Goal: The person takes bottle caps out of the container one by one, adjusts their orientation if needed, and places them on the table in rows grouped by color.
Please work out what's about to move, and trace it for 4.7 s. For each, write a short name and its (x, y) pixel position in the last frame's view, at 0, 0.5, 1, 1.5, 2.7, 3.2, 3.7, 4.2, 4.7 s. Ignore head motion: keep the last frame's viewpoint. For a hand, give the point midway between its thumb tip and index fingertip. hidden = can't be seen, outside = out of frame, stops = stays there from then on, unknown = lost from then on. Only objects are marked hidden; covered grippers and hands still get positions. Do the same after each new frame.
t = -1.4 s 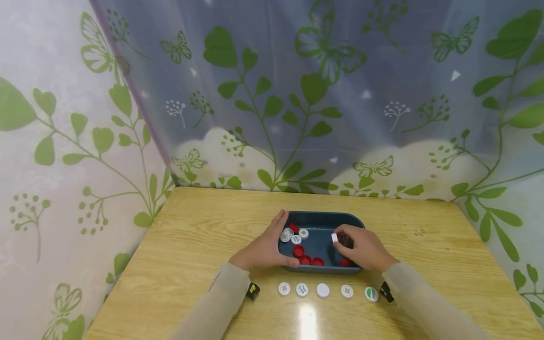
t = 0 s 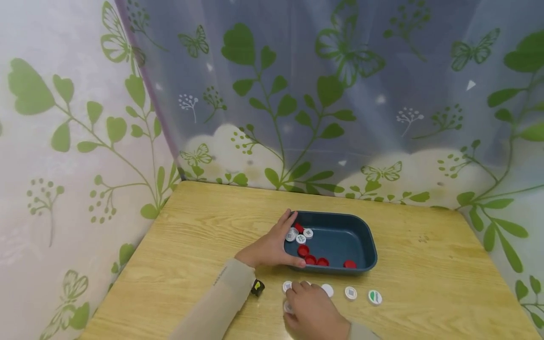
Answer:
white bottle cap with dark code: (309, 233) (309, 233) (309, 233) (309, 233) (336, 242) (337, 246) (335, 245) (333, 232) (313, 297)
left hand: (300, 233) (300, 234) (284, 215) (288, 220) (290, 221) (290, 221) (290, 220) (285, 217) (286, 218)
right hand: (286, 301) (285, 301) (316, 244) (315, 231) (331, 241) (333, 245) (331, 244) (329, 233) (310, 291)

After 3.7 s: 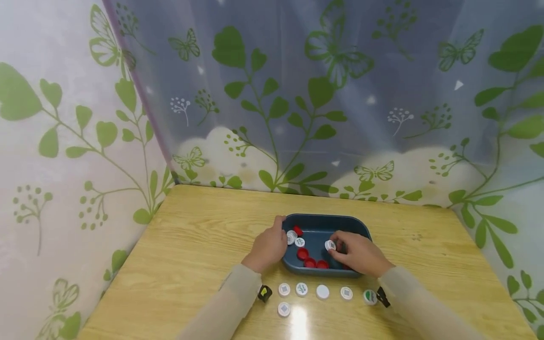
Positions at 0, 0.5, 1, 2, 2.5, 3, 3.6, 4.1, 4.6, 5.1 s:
white bottle cap with dark code: (330, 246) (328, 233) (309, 298) (303, 313) stops
right hand: (326, 245) (324, 233) (305, 292) (299, 309) (298, 309) (298, 308) (303, 286) (310, 230) (291, 237) (291, 240)

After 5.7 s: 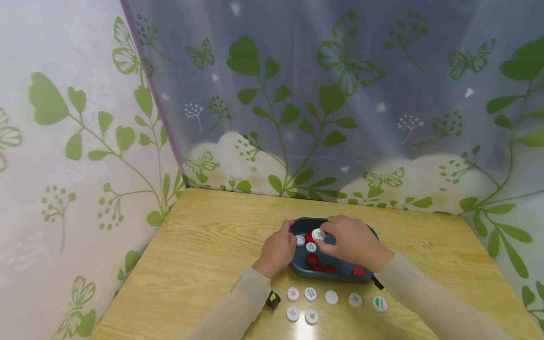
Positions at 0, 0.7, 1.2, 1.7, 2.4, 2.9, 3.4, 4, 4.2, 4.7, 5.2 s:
white bottle cap with square code: (318, 234) (337, 305) (337, 318) stops
white bottle cap with green lettering: (311, 247) (311, 247) (311, 247) (311, 247) (311, 247) (311, 247) (311, 247) (314, 246) (315, 245) (338, 247) (347, 254)
right hand: (317, 238) (338, 302) (337, 314) (335, 315) (332, 316) (331, 277) (312, 239) (312, 242) (314, 241) (333, 247) (339, 254)

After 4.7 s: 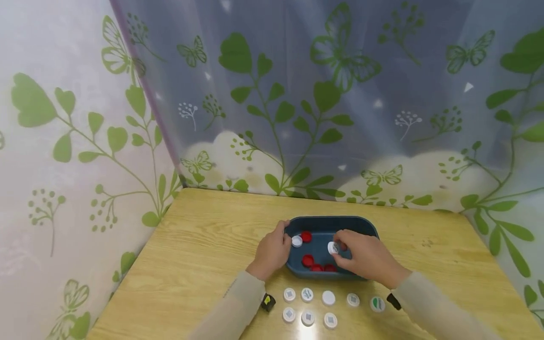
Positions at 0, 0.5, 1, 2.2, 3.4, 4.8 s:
white bottle cap with green lettering: (332, 248) (339, 254) (349, 272) (359, 333) (355, 326) (354, 326)
right hand: (330, 247) (336, 254) (345, 269) (351, 327) (347, 321) (315, 226)

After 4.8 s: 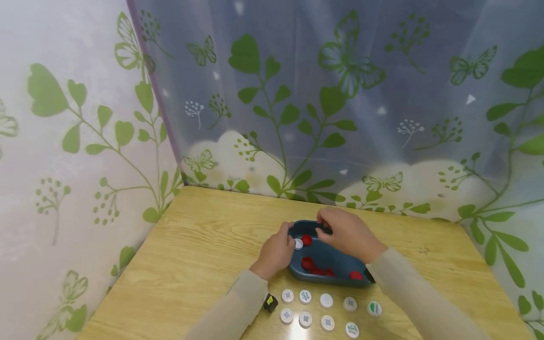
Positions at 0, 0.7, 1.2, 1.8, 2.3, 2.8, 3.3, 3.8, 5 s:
white bottle cap with red print: (298, 244) (299, 244) (321, 247) (348, 256) (346, 252) (348, 250) (349, 247) (378, 298) (379, 332)
left hand: (292, 227) (292, 228) (292, 228) (292, 225) (291, 220) (306, 226) (305, 224) (303, 222) (290, 256)
right hand: (317, 227) (300, 244) (318, 245) (344, 255) (341, 251) (340, 247) (341, 243) (365, 286) (369, 317)

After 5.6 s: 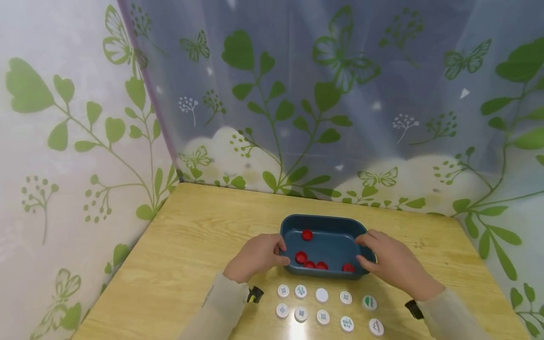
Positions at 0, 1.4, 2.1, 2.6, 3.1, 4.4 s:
red bottle cap: (348, 268) (342, 255) (341, 251) (341, 250) (342, 249) outside
left hand: (286, 253) (286, 235) (288, 235) (287, 235) (287, 235) (291, 241)
right hand: (351, 249) (338, 254) (337, 250) (336, 249) (337, 249) (284, 338)

